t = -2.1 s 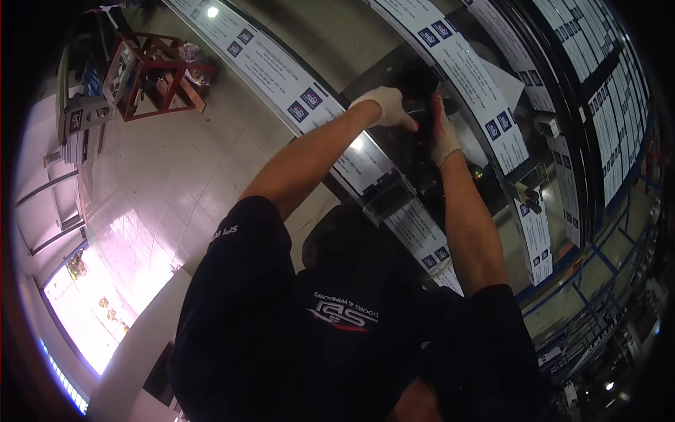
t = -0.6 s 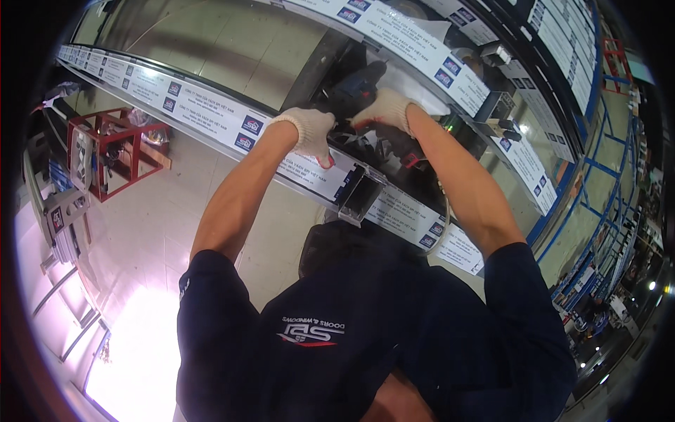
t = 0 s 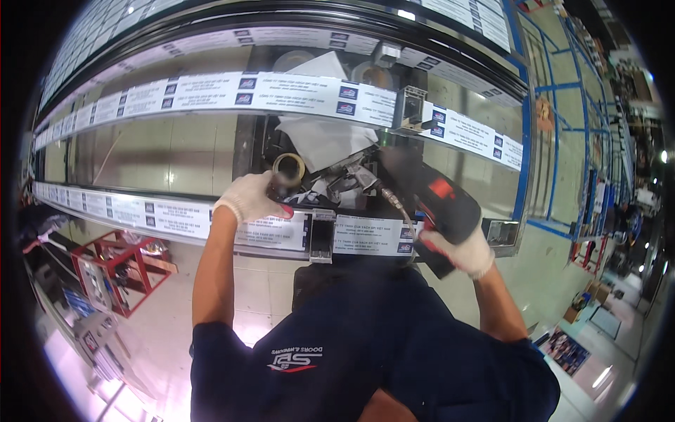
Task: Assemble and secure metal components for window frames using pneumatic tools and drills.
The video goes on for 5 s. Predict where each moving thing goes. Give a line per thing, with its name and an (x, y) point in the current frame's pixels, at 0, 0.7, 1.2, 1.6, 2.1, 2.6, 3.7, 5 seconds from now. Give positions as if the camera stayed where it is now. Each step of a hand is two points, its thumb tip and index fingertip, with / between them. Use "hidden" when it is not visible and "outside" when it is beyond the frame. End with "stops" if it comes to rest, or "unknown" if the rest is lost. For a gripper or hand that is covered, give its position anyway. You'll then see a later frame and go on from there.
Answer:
black and red cordless drill: (441, 203) (493, 229) (495, 205) (517, 172) (505, 107) (494, 102) (521, 104) (511, 140)
left hand: (287, 213)/(277, 182) (409, 142)/(386, 88) (393, 146)/(386, 97) (408, 142)/(391, 89) (419, 139)/(398, 91) (421, 139)/(400, 91) (419, 139)/(398, 90) (424, 137)/(404, 88)
right hand: (424, 238)/(423, 210) (476, 248)/(483, 231) (484, 225)/(489, 202) (516, 195)/(514, 176) (505, 141)/(506, 131) (499, 131)/(494, 111) (523, 137)/(516, 109) (510, 152)/(503, 119)

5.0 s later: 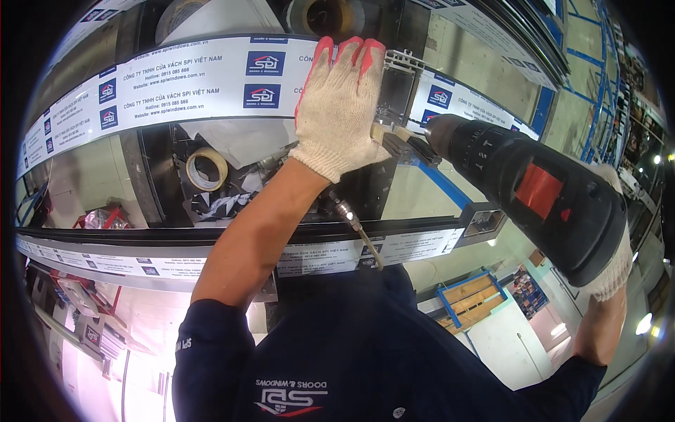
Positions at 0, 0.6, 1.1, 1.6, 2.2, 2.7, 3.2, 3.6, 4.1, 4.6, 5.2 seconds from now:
black and red cordless drill: (538, 192) (557, 174) (508, 244) (446, 238) (411, 263) (411, 273) (308, 200) (296, 169) (265, 173) stops
small beige and black connector: (419, 147) (419, 147) (419, 147) (419, 147) hidden hidden hidden (395, 146) (421, 159) (444, 265) (344, 283)
left hand: (390, 129)/(360, 46) (370, 129)/(344, 50) (377, 132)/(345, 42) (353, 145)/(339, 45) (384, 149)/(401, 102) (370, 132)/(365, 111) (363, 128)/(370, 112) (368, 142)/(377, 124) (392, 128)/(410, 110) (392, 262)/(399, 229) (332, 285)/(321, 275)
right hand: (528, 204)/(538, 153) (547, 195)/(551, 157) (502, 267)/(502, 247) (440, 270)/(442, 251) (413, 286)/(415, 260) (412, 288)/(416, 267) (294, 223)/(289, 206) (255, 191)/(255, 174) (247, 190)/(248, 171) (436, 258)/(451, 220) (345, 276)/(340, 264)

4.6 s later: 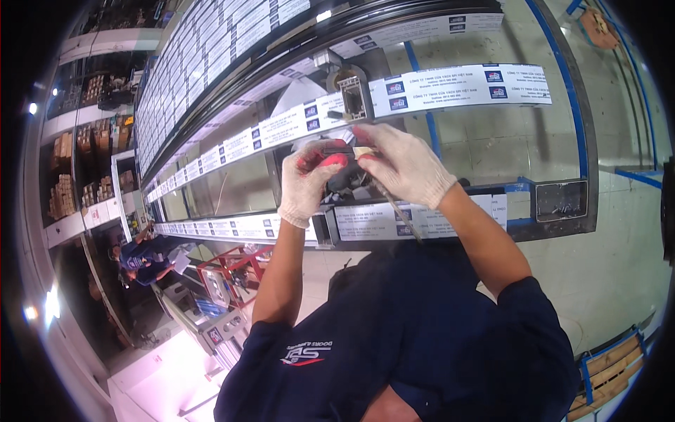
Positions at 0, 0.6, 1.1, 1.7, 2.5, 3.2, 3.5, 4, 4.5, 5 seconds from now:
small beige and black connector: (350, 152) (359, 215) (374, 235) hidden hidden hidden hidden hidden (325, 235) (284, 201)
small beige and black connector: (337, 115) (337, 115) (337, 115) (364, 132) (318, 77) (332, 185) (348, 200) (370, 219) (323, 237) (352, 196)
left hand: (339, 163)/(339, 143) (361, 228)/(356, 219) (368, 240)/(366, 233) (331, 196)/(319, 169) (361, 130)/(332, 85) (343, 194)/(340, 178) (357, 206)/(358, 194) (378, 224)/(379, 216) (321, 238)/(338, 233) (285, 208)/(292, 193)
right hand: (367, 160)/(364, 131) (370, 220)/(369, 212) (378, 235)/(385, 232) (355, 146)/(369, 127) (323, 86)/(327, 72) (343, 191)/(342, 171) (360, 205)/(361, 191) (376, 222)/(383, 219) (335, 228)/(338, 231) (294, 172)/(316, 151)

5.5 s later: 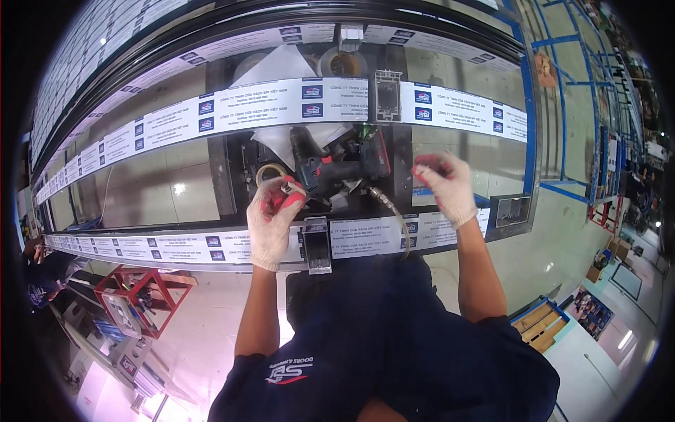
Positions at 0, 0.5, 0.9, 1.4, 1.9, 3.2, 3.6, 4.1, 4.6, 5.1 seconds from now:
black and red cordless drill: (332, 167) (332, 167) (332, 167) (332, 167) (332, 167) (335, 170) (362, 159) (358, 160) (422, 215) (517, 184)
small beige and black connector: (289, 190) (328, 136) (338, 130) (350, 119) (385, 110) (375, 120) hidden hidden hidden (386, 115)
small beige and black connector: (418, 170) (419, 113) (399, 115) (399, 118) (397, 116) hidden hidden hidden hidden (401, 117)
left hand: (298, 198)/(290, 179) (330, 152)/(320, 132) (338, 148)/(329, 129) (352, 137)/(342, 113) (367, 129)/(378, 104) (377, 122)/(379, 112) (379, 123)/(378, 112) (346, 132)/(323, 82) (373, 146)/(330, 90) (395, 125)/(361, 77)
right hand: (418, 166)/(416, 162) (426, 117)/(421, 108) (406, 126)/(404, 114) (403, 125)/(404, 119) (399, 123)/(401, 117) (343, 181)/(349, 168) (322, 172)/(319, 160) (324, 170)/(323, 157) (434, 232)/(430, 208) (516, 218)/(519, 197)

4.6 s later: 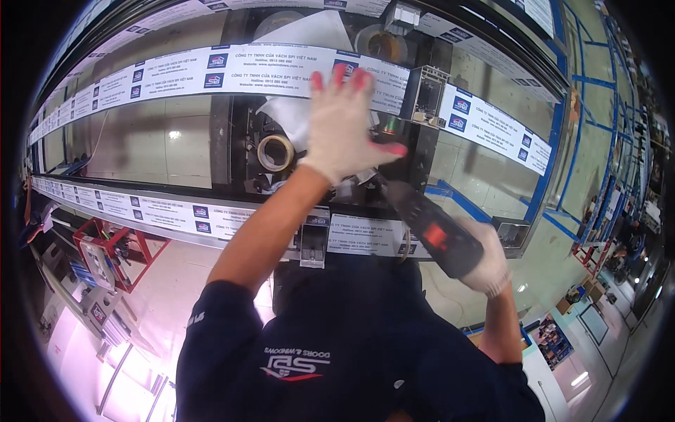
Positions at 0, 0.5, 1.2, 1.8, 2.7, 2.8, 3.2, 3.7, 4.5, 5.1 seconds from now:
black and red cordless drill: (435, 232) (528, 228) (507, 133) (493, 149) (491, 161) (490, 159) (496, 151) (544, 224) (546, 206) (514, 176)
left hand: (397, 144)/(366, 71) (423, 125)/(403, 65) (419, 129)/(412, 65) (422, 131)/(414, 61) (404, 127)/(407, 65) (404, 127)/(409, 63) (408, 129)/(409, 58) (410, 132)/(423, 64) (416, 132)/(424, 66) (419, 131)/(425, 66)
right hand: (441, 251)/(442, 225) (520, 253)/(529, 235) (534, 124)/(508, 103) (536, 120)/(511, 108) (546, 108)/(511, 84) (542, 109)/(508, 85) (531, 125)/(504, 104) (554, 235)/(566, 216) (547, 222)/(555, 190) (503, 179)/(519, 165)

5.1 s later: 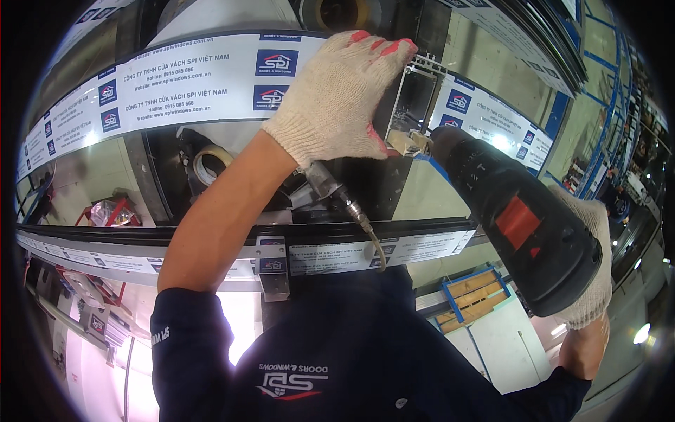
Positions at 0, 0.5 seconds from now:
right hand: (504, 257)/(527, 222) (553, 330)/(572, 293)

